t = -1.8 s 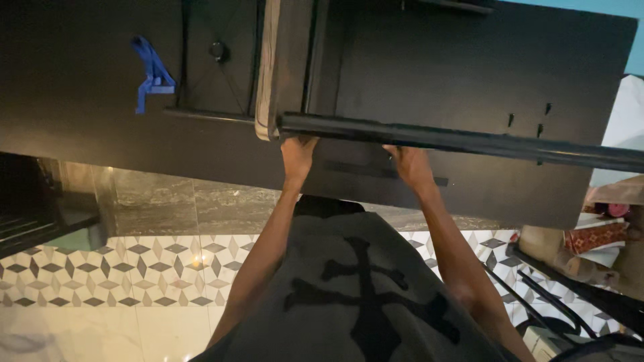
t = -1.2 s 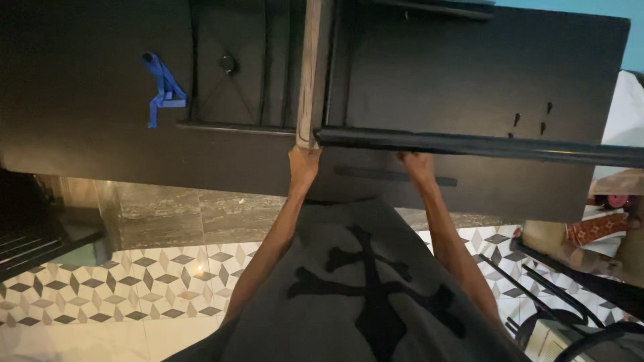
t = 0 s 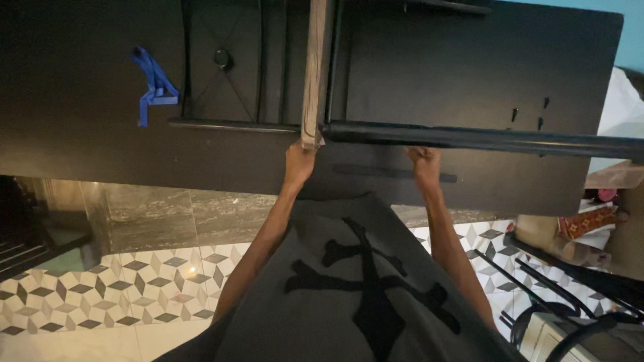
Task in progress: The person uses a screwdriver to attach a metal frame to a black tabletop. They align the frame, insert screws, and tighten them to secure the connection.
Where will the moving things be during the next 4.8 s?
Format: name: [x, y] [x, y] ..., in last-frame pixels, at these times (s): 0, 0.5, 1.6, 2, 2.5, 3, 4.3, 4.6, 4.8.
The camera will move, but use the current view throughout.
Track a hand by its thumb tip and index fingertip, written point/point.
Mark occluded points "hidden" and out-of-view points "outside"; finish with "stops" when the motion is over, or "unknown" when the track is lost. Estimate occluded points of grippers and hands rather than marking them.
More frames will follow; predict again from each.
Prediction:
black and teal T-handle screwdriver: [421, 152] [412, 147] [410, 143] [403, 143] [405, 143] [405, 143] [411, 142] [415, 147] [412, 150]
left hand: [315, 144]/[316, 143] [332, 140]/[326, 138] [331, 141]/[326, 138] [332, 141]/[328, 134] [332, 138]/[330, 128] [332, 140]/[319, 124] [330, 198]/[331, 184] [329, 196]/[337, 182] [329, 187]/[332, 179]
right hand: [409, 149]/[408, 148] [409, 148]/[413, 137] [414, 148]/[417, 147] [411, 147]/[412, 136] [413, 150]/[414, 137] [413, 147]/[412, 137] [433, 133]/[413, 134] [424, 138]/[413, 136] [416, 148]/[417, 144]

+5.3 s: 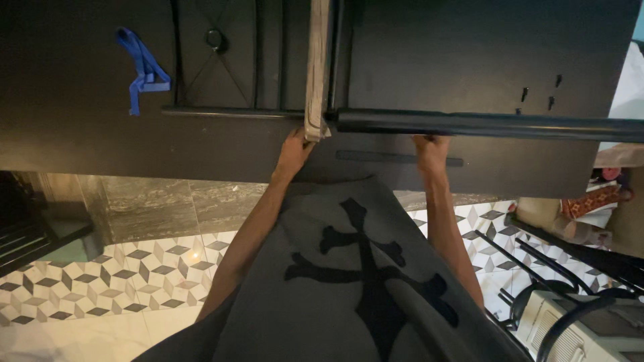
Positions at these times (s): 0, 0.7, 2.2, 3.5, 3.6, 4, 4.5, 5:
left hand: [313, 141]/[309, 129] [325, 125]/[320, 127] [324, 125]/[318, 128] [327, 123]/[317, 116] [327, 123]/[317, 119] [326, 124]/[318, 121] [328, 124]/[319, 118] [328, 124]/[321, 116]
right hand: [415, 134]/[417, 142] [415, 130]/[421, 129] [410, 134]/[408, 131] [415, 132]/[414, 124] [416, 133]/[410, 127] [416, 125]/[413, 126] stops

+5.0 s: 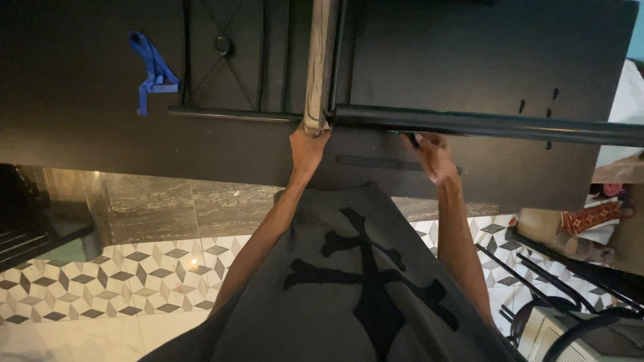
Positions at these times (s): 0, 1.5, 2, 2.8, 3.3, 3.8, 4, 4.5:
wood-grain chair seat panel: [318, 60] [314, 59] [314, 58] [312, 57] [313, 59] [306, 64] stops
left hand: [329, 128]/[323, 120] [327, 130]/[321, 128] [328, 133]/[322, 132] [328, 132]/[321, 131] [333, 138]/[318, 126] [339, 128]/[341, 126] stops
right hand: [416, 135]/[415, 129] [435, 126]/[413, 134] [412, 136]/[408, 139] [413, 137]/[414, 136] [427, 137]/[416, 134] [413, 138]/[415, 133] [408, 141]/[409, 140] [418, 134]/[416, 132]

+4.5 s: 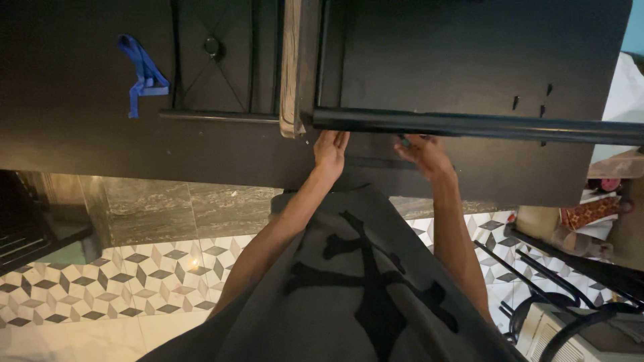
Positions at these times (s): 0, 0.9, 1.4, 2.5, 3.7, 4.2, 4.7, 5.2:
black and teal T-handle screwdriver: [404, 141] [414, 150] [414, 142] [408, 144] hidden hidden hidden hidden
right hand: [413, 132]/[411, 130] [412, 152]/[415, 149] [406, 143]/[403, 138] [425, 138]/[412, 129] [420, 127]/[417, 121] [413, 139]/[406, 143] [413, 131]/[409, 141] [424, 126]/[423, 142]

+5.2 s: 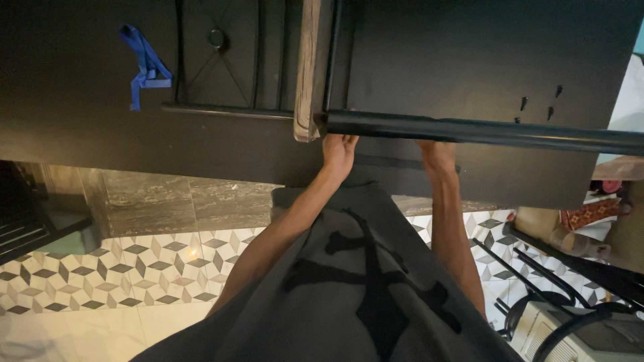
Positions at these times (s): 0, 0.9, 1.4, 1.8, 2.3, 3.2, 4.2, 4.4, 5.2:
black and teal T-handle screwdriver: hidden hidden hidden [423, 142] [429, 148] [411, 153] [401, 147] stops
left hand: [342, 120]/[347, 118] [341, 121]/[346, 114] [337, 122]/[344, 110] [340, 124]/[341, 119] [338, 123]/[341, 124] [343, 132]/[344, 127] [314, 129]/[316, 120] [316, 129]/[316, 120] [311, 128]/[311, 118]
right hand: [430, 123]/[428, 140] [414, 132]/[411, 138] [421, 128]/[418, 133] [412, 137]/[413, 141] [429, 153]/[429, 144] [418, 154]/[417, 152] [348, 119]/[345, 119] [350, 121]/[351, 116] [347, 123]/[345, 121]

